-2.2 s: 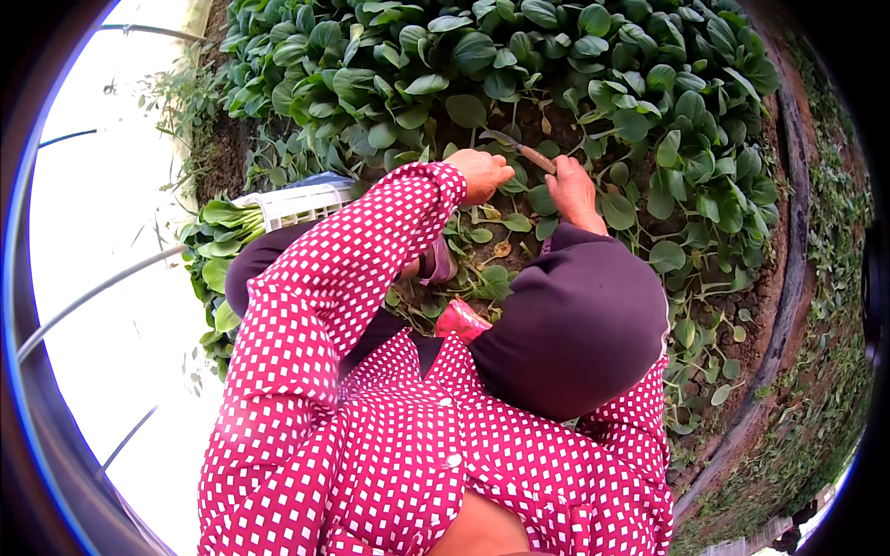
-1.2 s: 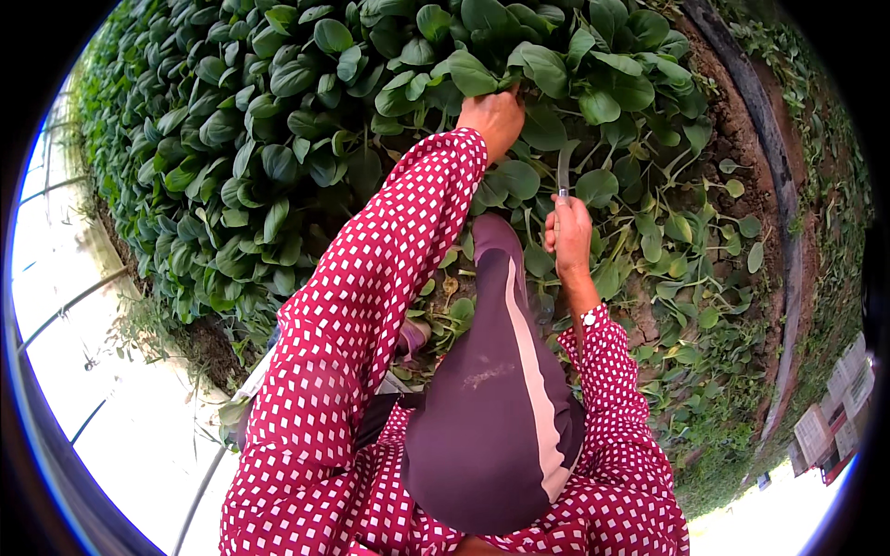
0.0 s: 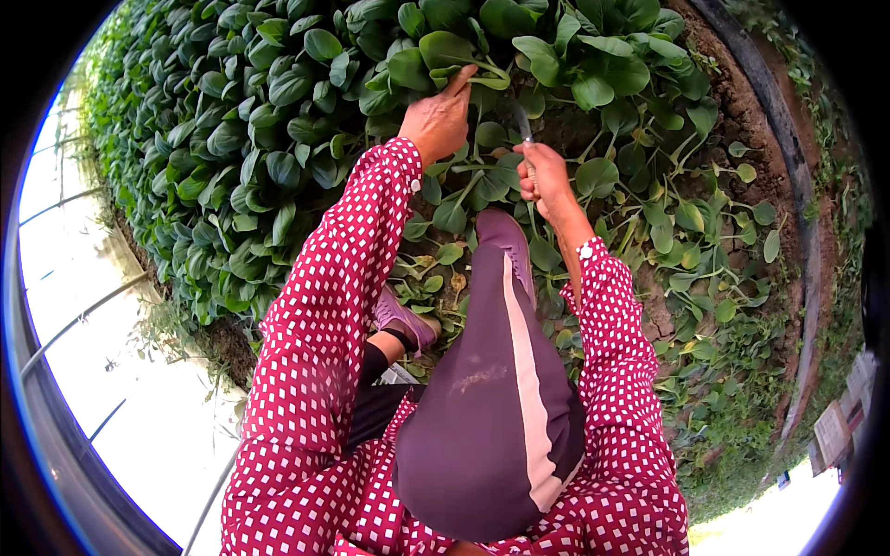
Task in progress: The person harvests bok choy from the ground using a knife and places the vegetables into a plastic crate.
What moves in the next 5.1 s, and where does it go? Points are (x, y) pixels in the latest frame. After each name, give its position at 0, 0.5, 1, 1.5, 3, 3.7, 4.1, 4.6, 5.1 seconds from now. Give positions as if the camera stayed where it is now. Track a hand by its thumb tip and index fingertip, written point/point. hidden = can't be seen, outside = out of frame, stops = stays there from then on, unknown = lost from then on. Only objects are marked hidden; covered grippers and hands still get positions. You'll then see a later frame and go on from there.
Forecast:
curved knife with wooden handle: (526, 135) (610, 153) (634, 179) (586, 105) (610, 172) (576, 91) (566, 90) (677, 107) (612, 69)
bunch of bok choy: (442, 61) (523, 176) (538, 142) (502, 78) (517, 149) (466, 61) (468, 63) (534, 130) (515, 136)
left hand: (460, 116)/(466, 88) (516, 218)/(528, 183) (567, 171)/(577, 158) (513, 92)/(525, 75) (528, 195)/(523, 145) (511, 78)/(523, 66) (494, 78)/(504, 64) (550, 162)/(564, 98) (542, 70)/(534, 84)
right hand: (527, 144)/(517, 153) (561, 169)/(580, 163) (610, 178)/(605, 185) (567, 105)/(564, 118) (535, 168)/(548, 149) (557, 89)/(547, 96) (551, 84)/(543, 94) (604, 101)/(615, 98) (548, 79)/(555, 87)

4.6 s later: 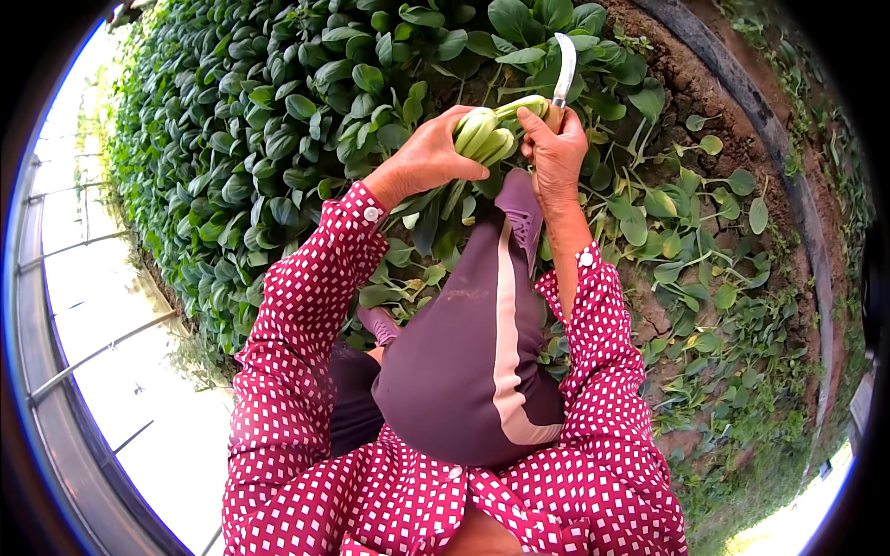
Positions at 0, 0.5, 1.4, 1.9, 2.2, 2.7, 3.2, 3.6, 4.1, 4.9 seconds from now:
curved knife with wooden handle: (560, 90) (482, 77) (550, 98) (542, 96) (575, 115) (596, 83) (528, 96) (588, 96) (578, 81) (566, 116)
bunch of bok choy: (470, 150) (452, 159) (459, 71) (457, 74) (476, 85) (485, 132) (466, 144) (506, 82) (488, 34) (501, 61)
left hand: (483, 173)/(490, 117) (453, 98)/(462, 111) (475, 85)/(491, 70) (473, 85)/(491, 65) (479, 100)/(495, 64) (503, 147)/(501, 80) (484, 134)/(482, 104) (511, 95)/(529, 68) (512, 53)/(539, 30) (500, 76)/(518, 29)
right hand: (522, 110)/(538, 105) (461, 104)/(475, 110) (538, 103)/(540, 116) (529, 102)/(533, 113) (548, 127)/(555, 132) (562, 113)/(575, 106) (524, 107)/(515, 121) (582, 100)/(579, 113) (569, 86)/(567, 100) (558, 128)/(561, 135)

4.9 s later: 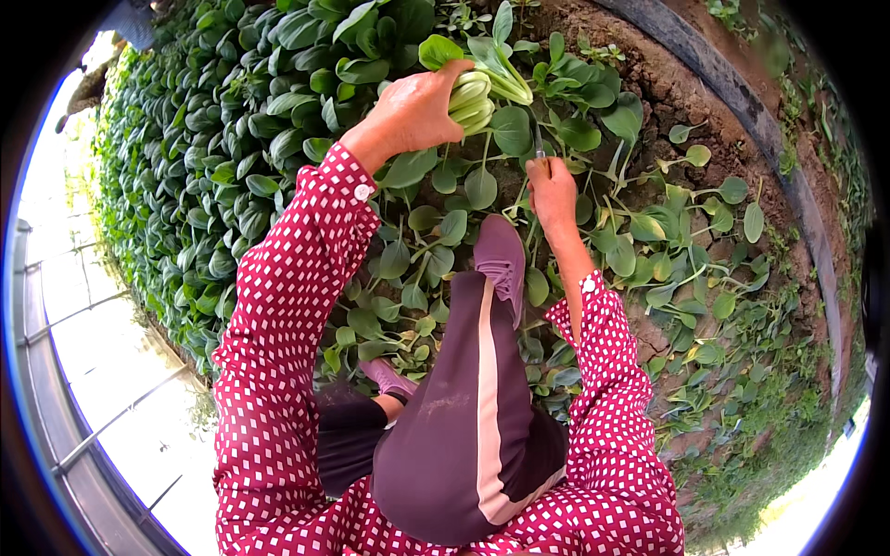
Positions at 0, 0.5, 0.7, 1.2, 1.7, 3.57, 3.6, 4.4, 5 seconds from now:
curved knife with wooden handle: (538, 147) (476, 252) (421, 344) stops
bunch of bok choy: (456, 108) (309, 311) (263, 404) (245, 454) (243, 485) (250, 476) (253, 474) (291, 437) (295, 441)
left hand: (456, 127)/(470, 67) (315, 309)/(298, 215) (252, 371)/(213, 308) (227, 446)/(214, 435) (237, 490)/(232, 483) (303, 443)/(297, 434) (304, 444)/(297, 435) (294, 436)/(278, 434) (298, 434)/(282, 433)
right hand: (531, 164)/(535, 170) (325, 181)/(314, 160) (204, 235)/(212, 213) (193, 424)/(195, 408) (200, 467)/(192, 452) (245, 457)/(235, 445) (247, 456)/(237, 444) (291, 425)/(268, 412) (295, 425)/(279, 421)

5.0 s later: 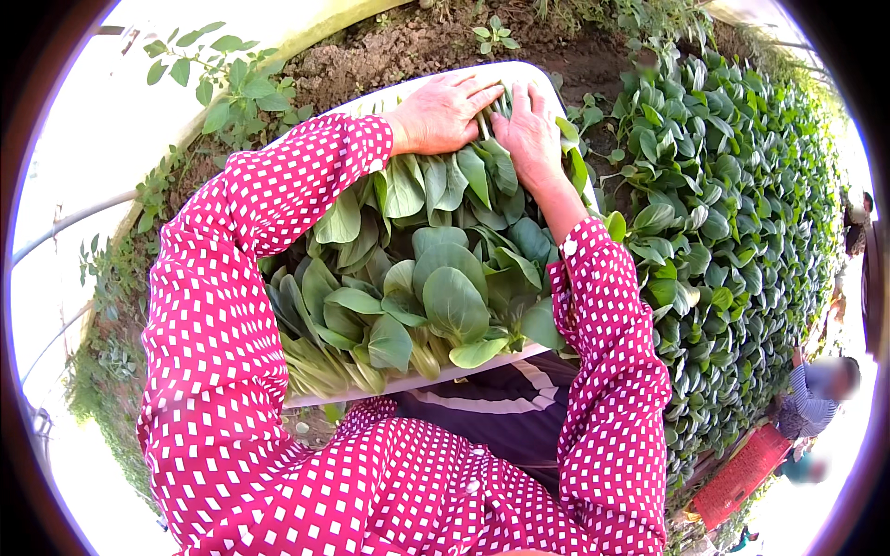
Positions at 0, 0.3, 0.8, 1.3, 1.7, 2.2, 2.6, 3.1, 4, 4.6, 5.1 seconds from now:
curved knife with wooden handle: hidden hidden hidden hidden hidden hidden hidden (573, 433) (597, 433) (595, 414) (607, 409)
bunch of bok choy: (494, 150) (497, 152) (494, 140) (486, 137) (527, 151) (527, 151) hidden hidden hidden hidden hidden
left hand: (476, 114)/(508, 83) (474, 118)/(503, 88) (475, 118)/(503, 83) (431, 132)/(451, 95) (439, 96)/(456, 70) (635, 171)/(657, 114) (625, 452)/(637, 453) (591, 431)/(594, 429) (613, 410)/(618, 408) (618, 402)/(620, 401) (621, 402)/(623, 399)
right hand: (492, 115)/(520, 82) (490, 117)/(520, 84) (486, 110)/(516, 77) (491, 110)/(513, 81) (585, 85)/(605, 73) (708, 440)/(710, 425) (597, 461)/(596, 455) (569, 434)/(566, 433) (594, 436)/(590, 428) (604, 414)/(600, 409) (604, 412)/(598, 407)

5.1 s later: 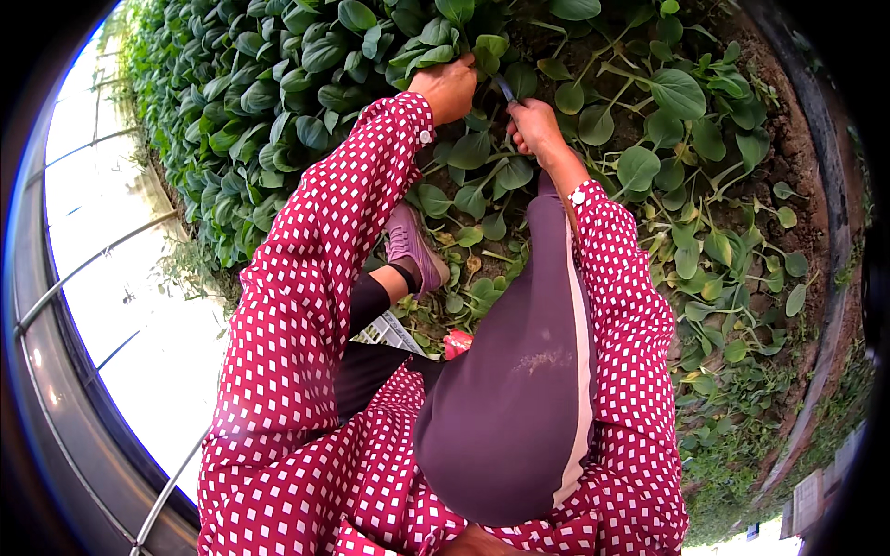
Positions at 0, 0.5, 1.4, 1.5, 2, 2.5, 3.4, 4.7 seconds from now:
curved knife with wooden handle: (508, 95) (513, 99) (570, 77) (557, 71) (540, 80) (494, 78) (516, 47) (508, 135)
bunch of bok choy: (442, 44) (444, 59) (464, 83) (464, 82) (454, 94) (391, 70) (404, 78) (396, 122)
left hand: (464, 87)/(463, 80) (452, 103)/(464, 82) (492, 143)/(499, 91) (496, 141)/(503, 90) (489, 108)/(496, 96) (421, 80)/(430, 65) (419, 90)/(434, 56) (452, 133)/(457, 122)
right hand: (509, 103)/(507, 113) (513, 104)/(508, 117) (540, 85)/(547, 87) (524, 73)/(535, 79) (518, 103)/(527, 107) (487, 78)/(486, 94) (490, 58)/(498, 57) (499, 150)/(517, 153)

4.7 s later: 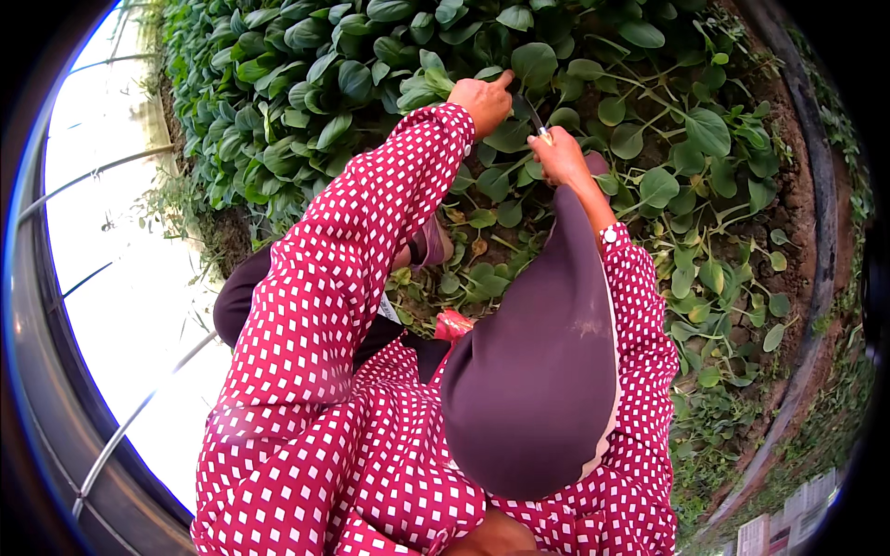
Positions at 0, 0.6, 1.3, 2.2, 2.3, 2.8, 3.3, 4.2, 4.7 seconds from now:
curved knife with wooden handle: (540, 126) (514, 113) (557, 75) (457, 95) (454, 98) (480, 77) (593, 59) (627, 70) (568, 51)
bunch of bok choy: (438, 89) (416, 109) (481, 137) (376, 113) (372, 115) (400, 108) (458, 119) (538, 49) (447, 20)
left hand: (488, 112)/(495, 103) (448, 121)/(453, 110) (501, 155)/(513, 119) (402, 118)/(405, 104) (402, 121)/(402, 104) (412, 118)/(415, 88) (478, 128)/(488, 98) (556, 68)/(555, 43) (480, 36)/(493, 23)
right hand: (529, 138)/(542, 145) (504, 115)/(507, 125) (526, 102)/(537, 94) (450, 98)/(456, 109) (445, 100)/(452, 112) (469, 95)/(480, 96) (581, 85)/(594, 65) (600, 75)/(603, 84) (556, 46)/(557, 63)

